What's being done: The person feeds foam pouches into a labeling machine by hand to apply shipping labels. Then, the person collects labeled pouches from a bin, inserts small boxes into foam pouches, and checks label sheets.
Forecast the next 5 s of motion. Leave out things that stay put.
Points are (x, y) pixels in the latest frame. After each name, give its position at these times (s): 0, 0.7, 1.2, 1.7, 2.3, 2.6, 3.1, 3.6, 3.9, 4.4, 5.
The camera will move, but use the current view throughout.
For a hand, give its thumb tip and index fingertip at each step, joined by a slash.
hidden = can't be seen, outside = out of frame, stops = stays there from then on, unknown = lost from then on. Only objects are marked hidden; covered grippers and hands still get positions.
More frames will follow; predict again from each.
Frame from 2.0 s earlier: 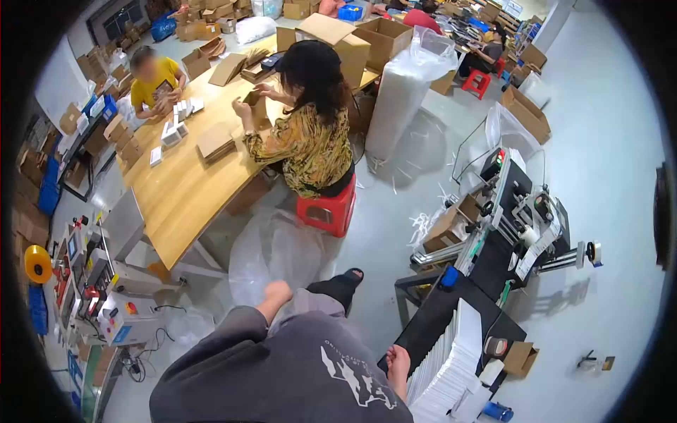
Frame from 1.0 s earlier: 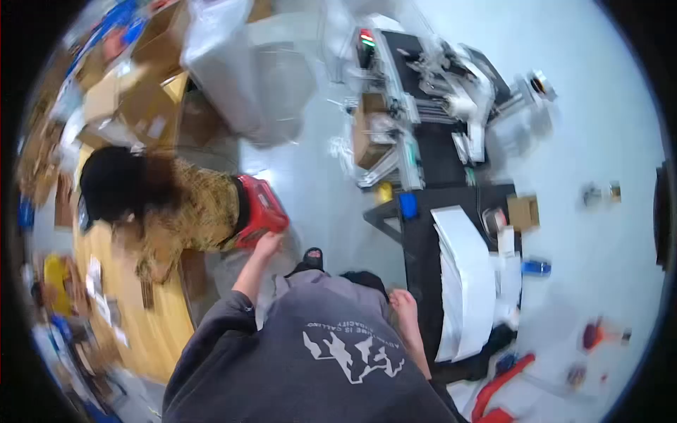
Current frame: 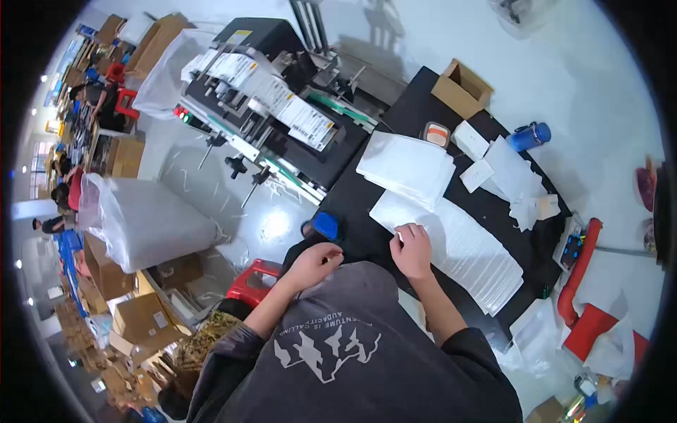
white foam pouch: (407, 167) (413, 156) (398, 154) (390, 163) (364, 146) (331, 116) hidden hidden hidden hidden hidden
white foam pouch: hidden hidden hidden hidden (369, 94) (369, 94) (350, 119) (315, 115) hidden hidden hidden
white foam pouch: hidden hidden hidden hidden hidden hidden (394, 187) (370, 161) (345, 140) (312, 108) hidden
white foam pouch: hidden hidden hidden hidden hidden hidden hidden hidden hidden (376, 172) (338, 138)
left hand: (338, 259)/(338, 254) (387, 182)/(401, 155) (384, 189)/(392, 166) (390, 188)/(384, 167) (378, 169)/(367, 149) (324, 136)/(334, 124) (346, 152)/(346, 133) (366, 167)/(367, 150) (334, 141)/(334, 126) (380, 183)/(385, 172) (331, 133)/(334, 123)
right hand: (400, 236)/(400, 226) (443, 186)/(452, 182) (424, 202)/(425, 203) (422, 212)/(423, 213) (417, 207)/(418, 205) (410, 199)/(412, 200) (408, 195)/(411, 201) (392, 185)/(393, 191) (387, 202)/(391, 202) (381, 197)/(390, 182) (382, 203)/(388, 189)

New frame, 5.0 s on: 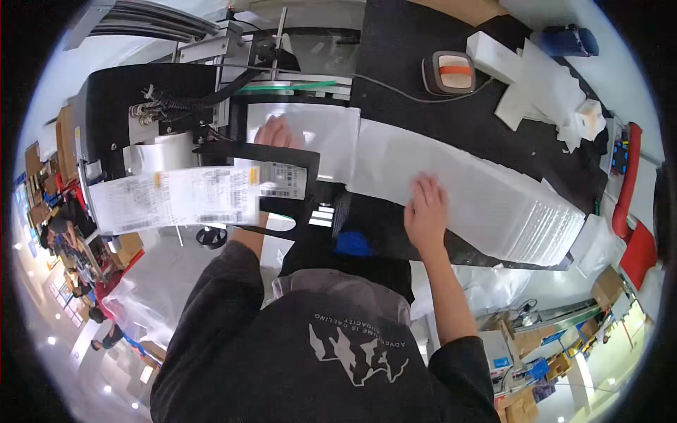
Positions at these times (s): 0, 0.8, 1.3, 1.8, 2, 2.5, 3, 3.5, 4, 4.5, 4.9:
fanned stack of white foam pouches: (502, 206) (502, 206) (502, 206) (502, 206) (502, 206) (502, 206) (502, 206) (502, 206) (502, 206) (509, 213) (478, 228)
white foam pouch: (400, 164) (370, 149) (314, 135) hidden hidden hidden hidden hidden hidden hidden hidden
left hand: (293, 138)/(289, 121) (277, 138)/(250, 119) (317, 219)/(311, 208) (323, 288)/(321, 286) (340, 284)/(336, 278) (292, 293)/(295, 291) (328, 318)/(332, 316) (363, 321)/(364, 319) (460, 286)/(453, 273) (510, 251)/(484, 219) (472, 244)/(436, 212)
right hand: (414, 203)/(415, 182) (383, 188)/(378, 166) (349, 197)/(339, 174) (391, 257)/(388, 247) (416, 274)/(411, 266) (400, 303)/(393, 295) (391, 298)/(383, 292) (593, 236)/(591, 226) (575, 245)/(572, 238) (560, 226)/(552, 215) (540, 233)/(530, 223)

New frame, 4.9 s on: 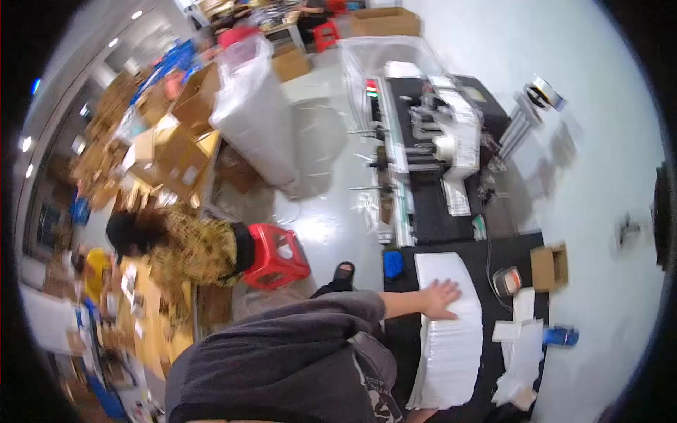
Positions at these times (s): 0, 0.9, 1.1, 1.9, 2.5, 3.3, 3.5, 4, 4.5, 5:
left hand: (454, 319)/(459, 291) (289, 314)/(288, 313) (266, 338)/(269, 340) (241, 357)/(247, 359) (242, 355)/(247, 358) (244, 348)/(249, 351) (250, 356)/(253, 359) (237, 328)/(238, 331) (334, 284)/(333, 281) (419, 280)/(439, 270)
right hand: (448, 392)/(447, 384) (409, 316)/(410, 315) (350, 306)/(356, 305) (282, 318)/(285, 312) (289, 326)/(290, 324) (313, 329)/(314, 326) (313, 333)/(314, 330) (354, 345)/(354, 341) (399, 331)/(399, 327) (416, 319)/(418, 316)

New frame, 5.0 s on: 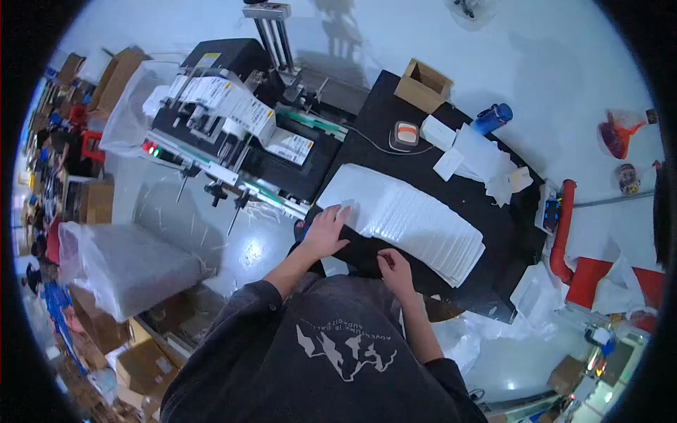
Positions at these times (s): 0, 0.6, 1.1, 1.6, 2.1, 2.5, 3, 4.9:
white foam pouch: (351, 196) (352, 177) (336, 166) (290, 131) hidden hidden hidden hidden
white foam pouch: hidden hidden hidden (347, 168) (313, 153) (290, 136) hidden hidden
white foam pouch: hidden hidden hidden hidden hidden (336, 166) (295, 132) hidden
left hand: (345, 235)/(347, 210) (358, 218)/(366, 186) (341, 205)/(341, 170) (322, 191)/(324, 165) (308, 178)/(308, 155) (330, 190)/(331, 163) (283, 145)/(295, 140) (298, 155)/(311, 152)
right hand: (380, 260)/(379, 256) (366, 242)/(369, 237) (359, 204)/(364, 188) (349, 198)/(356, 180) (361, 205)/(368, 188) (357, 207)/(364, 189) (352, 205)/(358, 188) (361, 207)/(369, 191)

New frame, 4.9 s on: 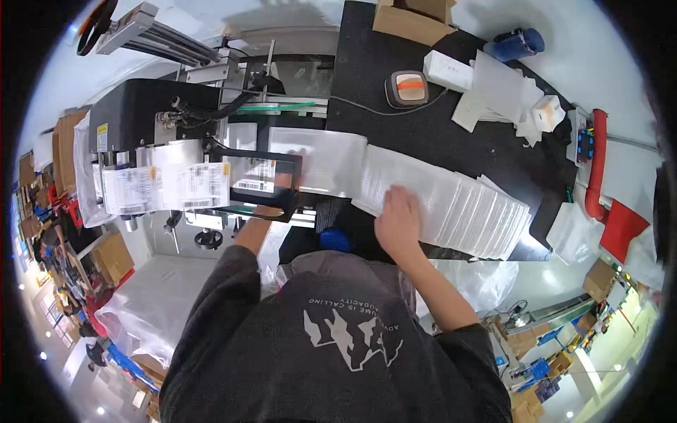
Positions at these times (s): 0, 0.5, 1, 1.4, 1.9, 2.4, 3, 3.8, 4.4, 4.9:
white foam pouch: (319, 161) (251, 147) hidden hidden hidden hidden hidden hidden hidden hidden
white foam pouch: hidden (359, 164) (267, 144) hidden hidden hidden hidden hidden hidden hidden
white foam pouch: hidden hidden (363, 170) (304, 160) (304, 160) hidden hidden hidden hidden hidden
white foam pouch: hidden hidden hidden (394, 179) (388, 179) (334, 165) (120, 144) stops
left hand: (276, 165)/(290, 154) (334, 180)/(339, 164) (341, 182)/(348, 165) (324, 219)/(329, 208) (298, 191)/(286, 152) (301, 191)/(288, 155) (301, 189)/(289, 156) (287, 201)/(267, 167) (246, 194)/(227, 172) (224, 282)/(222, 279)
right hand: (378, 213)/(382, 189) (370, 202)/(368, 181) (368, 201)/(369, 179) (389, 212)/(391, 187) (378, 210)/(381, 186) (326, 197)/(321, 175) (361, 203)/(360, 180) (348, 207)/(337, 186) (340, 217)/(337, 194) (306, 275)/(313, 260)

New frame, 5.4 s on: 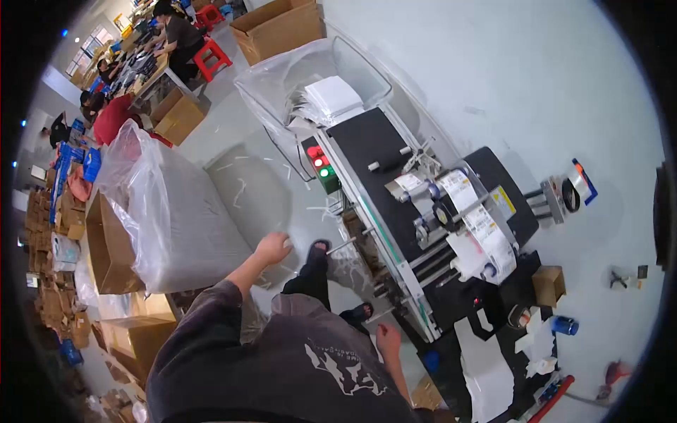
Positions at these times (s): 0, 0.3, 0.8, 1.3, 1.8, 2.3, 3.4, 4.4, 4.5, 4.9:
white foam pouch: (334, 98) (334, 98) (334, 98) (337, 104) (334, 106) (346, 140) (401, 383) (468, 347) (468, 345) (465, 360)
left hand: (289, 248)/(285, 240) (318, 160)/(315, 146) (324, 123)/(323, 119) (335, 110)/(334, 102) (327, 107)/(330, 105) (316, 139)/(316, 135) (360, 359)/(362, 353) (468, 357)/(473, 342) (479, 347)/(482, 330) (483, 358)/(489, 342)
right hand: (379, 329)/(379, 326) (360, 308)/(361, 310) (332, 250)/(331, 254) (318, 263)/(317, 269) (318, 255)/(320, 261) (332, 199)/(332, 199) (403, 405)/(405, 404) (489, 367)/(491, 366) (493, 364)/(496, 363) (524, 363)/(532, 357)

